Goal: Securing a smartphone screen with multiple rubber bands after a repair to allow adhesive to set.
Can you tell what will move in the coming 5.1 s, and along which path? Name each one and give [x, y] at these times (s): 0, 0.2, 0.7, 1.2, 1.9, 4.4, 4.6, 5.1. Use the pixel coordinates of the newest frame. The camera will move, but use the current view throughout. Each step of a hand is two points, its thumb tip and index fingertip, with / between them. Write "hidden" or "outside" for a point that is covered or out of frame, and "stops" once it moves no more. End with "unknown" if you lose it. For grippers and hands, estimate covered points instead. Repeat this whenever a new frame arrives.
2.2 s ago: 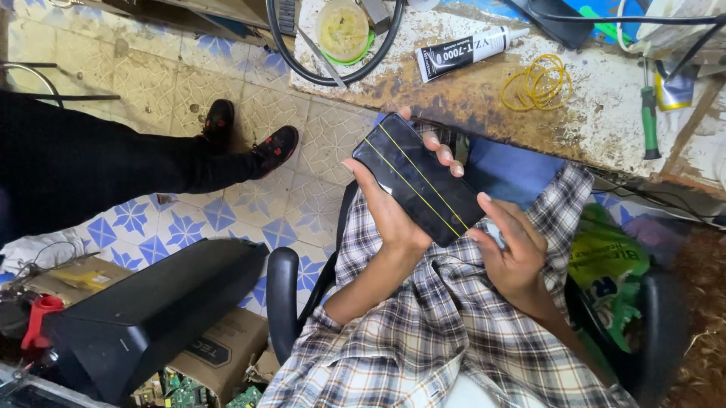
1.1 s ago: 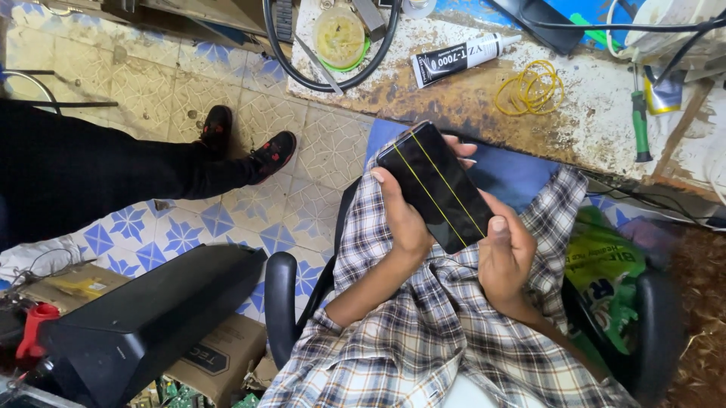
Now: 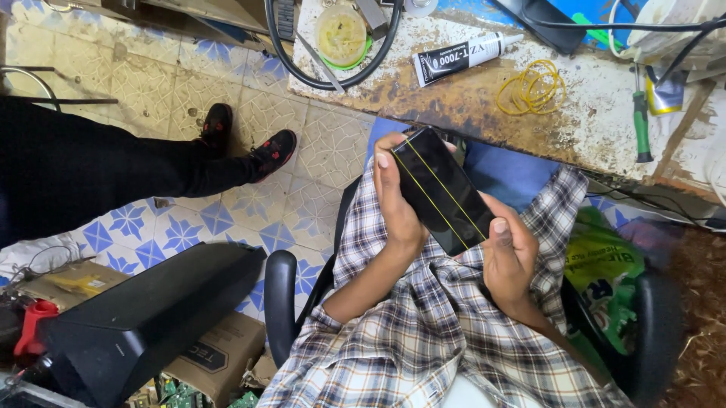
black smartphone: [440, 190] [434, 181] [439, 187] [441, 186] [449, 189] [448, 209] [447, 212] [519, 254]
yellow rubber band: [438, 193] [436, 182] [439, 188] [442, 188] [446, 192] [444, 211] [444, 214] [533, 254]
yellow rubber band: hidden hidden hidden [541, 75] [541, 60] [578, 204] [566, 206] [511, 230]
left hand: [380, 155]/[408, 140] [434, 165]/[462, 156] [443, 163]/[455, 154] [448, 164]/[462, 161] [451, 169]/[462, 160] [451, 176]/[450, 170] [444, 185]/[438, 183] [520, 265]/[503, 259]
right hand: [496, 217]/[482, 196] [492, 211]/[479, 191] [516, 120]/[523, 103] [550, 76]/[548, 77] [550, 68]/[537, 76] outside outside/[640, 209] [456, 210]/[449, 204]

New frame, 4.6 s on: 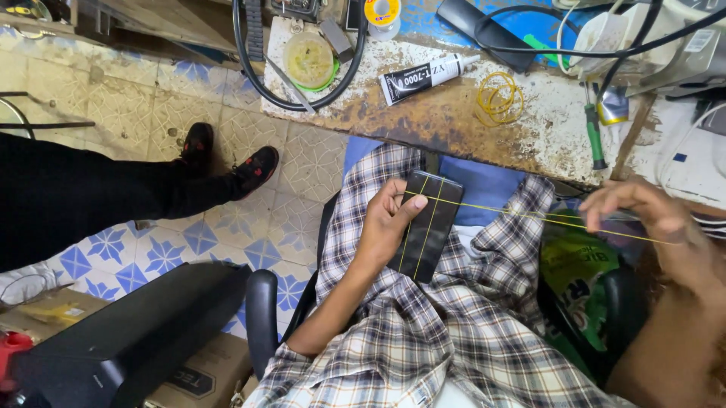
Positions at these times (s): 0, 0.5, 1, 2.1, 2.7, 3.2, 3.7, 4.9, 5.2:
black smartphone: [423, 226] [491, 264] [388, 206] [420, 218] [445, 228] [512, 284] [434, 223] [460, 216] [479, 222]
yellow rubber band: [420, 228] [504, 264] [385, 209] [416, 220] [444, 231] [436, 229] [428, 227] [460, 221] [455, 228]
yellow rubber band: [533, 215] [482, 241] [446, 188] [544, 204] [494, 225] [499, 250] [442, 214] [498, 214] [498, 223]
left hand: [418, 199]/[413, 197] [492, 275]/[477, 269] [377, 174]/[375, 181] [411, 177]/[417, 175] [440, 212]/[426, 201] [508, 296]/[494, 282] [434, 206]/[425, 197] [452, 208]/[448, 190] [484, 244]/[482, 238]
right hand: [688, 228]/[602, 215] [429, 224]/[423, 218] [543, 197]/[554, 226] outside [565, 236]/[527, 163] [457, 245]/[432, 228] [503, 221]/[505, 258] [609, 246]/[554, 142] [466, 235]/[452, 207]

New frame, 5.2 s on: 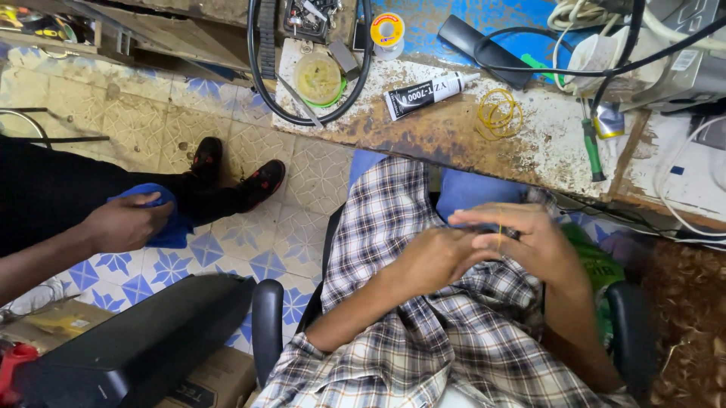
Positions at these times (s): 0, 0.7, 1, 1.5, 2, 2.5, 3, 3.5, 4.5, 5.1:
black smartphone: [482, 232] [453, 249] [454, 249] [452, 224] [460, 217] [484, 222] [465, 233] [453, 240] [458, 215] [465, 216]
yellow rubber band: [459, 237] [449, 252] [450, 251] [446, 228] [459, 221] [461, 228] [463, 236] [446, 240] [463, 217] [467, 216]
yellow rubber band: [500, 232] [467, 242] [476, 242] [475, 204] [465, 215] [486, 225] [469, 227] [462, 212] [450, 182] [456, 182]
left hand: [488, 254]/[485, 248] [454, 226]/[454, 207] [446, 226]/[447, 215] [431, 196]/[433, 193] [447, 217]/[437, 206] [470, 234]/[474, 215] [468, 224]/[467, 193] [450, 201]/[453, 197] [422, 195]/[419, 150] [424, 193]/[430, 164]
right hand: [470, 244]/[456, 217] [484, 278]/[487, 278] [559, 238]/[535, 259] [552, 218]/[561, 179] [542, 223]/[519, 164] [478, 238]/[466, 205] [499, 197]/[484, 188] [478, 218]/[482, 189] [494, 232]/[486, 199] [512, 233]/[497, 202]

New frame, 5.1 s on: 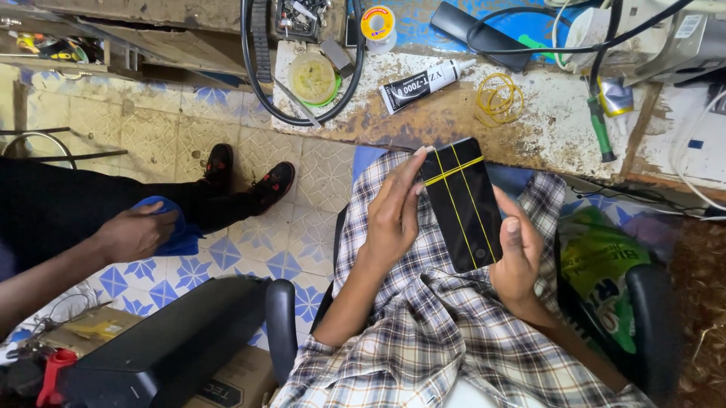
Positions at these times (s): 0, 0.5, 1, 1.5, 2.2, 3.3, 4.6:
black smartphone: [464, 205] [463, 205] [460, 205] [460, 205] [455, 205] [449, 223] [433, 210]
yellow rubber band: [466, 205] [465, 205] [462, 205] [461, 205] [455, 206] [449, 221] [437, 211]
yellow rubber band: [454, 171] [453, 171] [450, 169] [450, 168] [443, 167] [430, 256] [418, 248]
yellow rubber band: hidden hidden hidden hidden hidden [492, 99] [444, 154]
left hand: [421, 184]/[423, 155] [418, 185]/[423, 153] [414, 182]/[419, 154] [416, 179]/[421, 150] [409, 178]/[413, 154] [458, 229]/[465, 235] [432, 207]/[427, 165]
right hand: [515, 221]/[498, 189] [514, 218]/[498, 189] [515, 221]/[498, 189] [512, 220]/[496, 189] [507, 219]/[489, 187] [480, 122]/[481, 107] [455, 171]/[445, 167]

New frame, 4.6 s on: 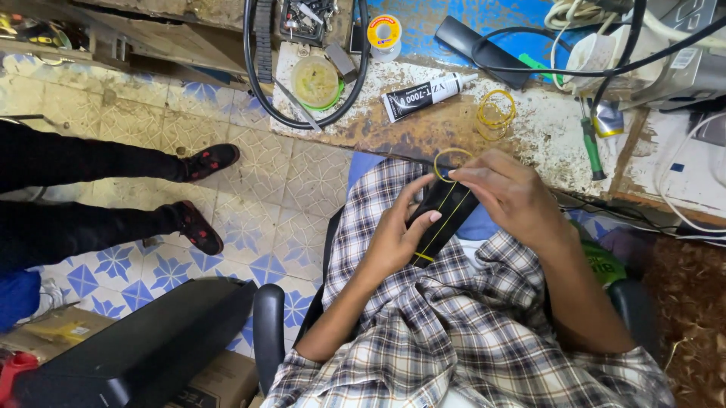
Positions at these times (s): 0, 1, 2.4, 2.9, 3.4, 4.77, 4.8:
black smartphone: [439, 220] [444, 228] [433, 235] [435, 236] [440, 237] [421, 235] [425, 236]
yellow rubber band: [444, 221] [442, 230] [432, 240] [434, 241] [438, 243] [420, 241] [423, 242]
yellow rubber band: [423, 257] [432, 262] [431, 272] [432, 274] [435, 277] [417, 277] [420, 279]
yellow rubber band: [453, 164] [458, 202] [527, 206] [539, 209] [544, 211] [507, 209] [513, 209]
left hand: [439, 216]/[435, 174] [436, 211]/[441, 204] [442, 224]/[454, 221] [445, 226]/[459, 229] [450, 229]/[462, 231] [434, 231]/[443, 222] [437, 232]/[446, 221]
right hand: [463, 182]/[453, 177] [479, 226]/[484, 228] outside/[706, 226] outside/[712, 214] [715, 228]/[700, 222] [638, 209]/[629, 247] [665, 200]/[649, 246]

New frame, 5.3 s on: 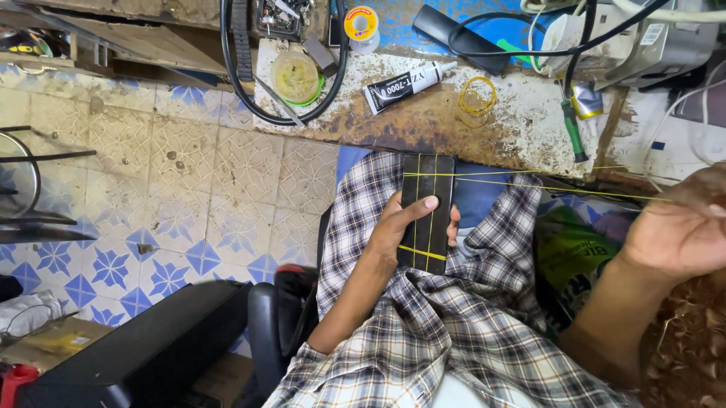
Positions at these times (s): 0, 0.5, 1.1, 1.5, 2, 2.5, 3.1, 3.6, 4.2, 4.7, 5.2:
black smartphone: [425, 213] [425, 210] [457, 231] [496, 263] [419, 217] [435, 209] [454, 214] [460, 217] [500, 258] [445, 225] [449, 223]
yellow rubber band: [424, 219] [425, 216] [458, 227] [440, 224] [417, 221] [435, 216] [451, 221] [460, 217] [451, 224] [444, 230] [450, 228]
yellow rubber band: [422, 253] [423, 249] [442, 272] [429, 265] [410, 257] [434, 250] [454, 255] [460, 252] [449, 258] [440, 262] [455, 259]
yellow rubber band: [528, 182] [517, 189] [478, 213] [494, 233] [459, 194] [478, 178] [503, 183] [480, 204] [476, 246] [463, 207] [470, 197]
left hand: [436, 202]/[448, 199] [433, 197]/[447, 198] [471, 237]/[478, 222] [479, 275]/[478, 274] [430, 213]/[440, 197] [446, 200]/[461, 207] [465, 204]/[477, 206] [488, 224]/[487, 219] [484, 273]/[484, 265] [473, 229]/[473, 225] [478, 221]/[482, 211]
right hand: outside outside [528, 224]/[498, 152] [457, 235]/[437, 203] [529, 218]/[524, 240] [588, 194]/[591, 157] [662, 187]/[670, 166] [552, 234]/[514, 139] [459, 229]/[448, 233] [497, 221]/[498, 239] [553, 168]/[540, 215]

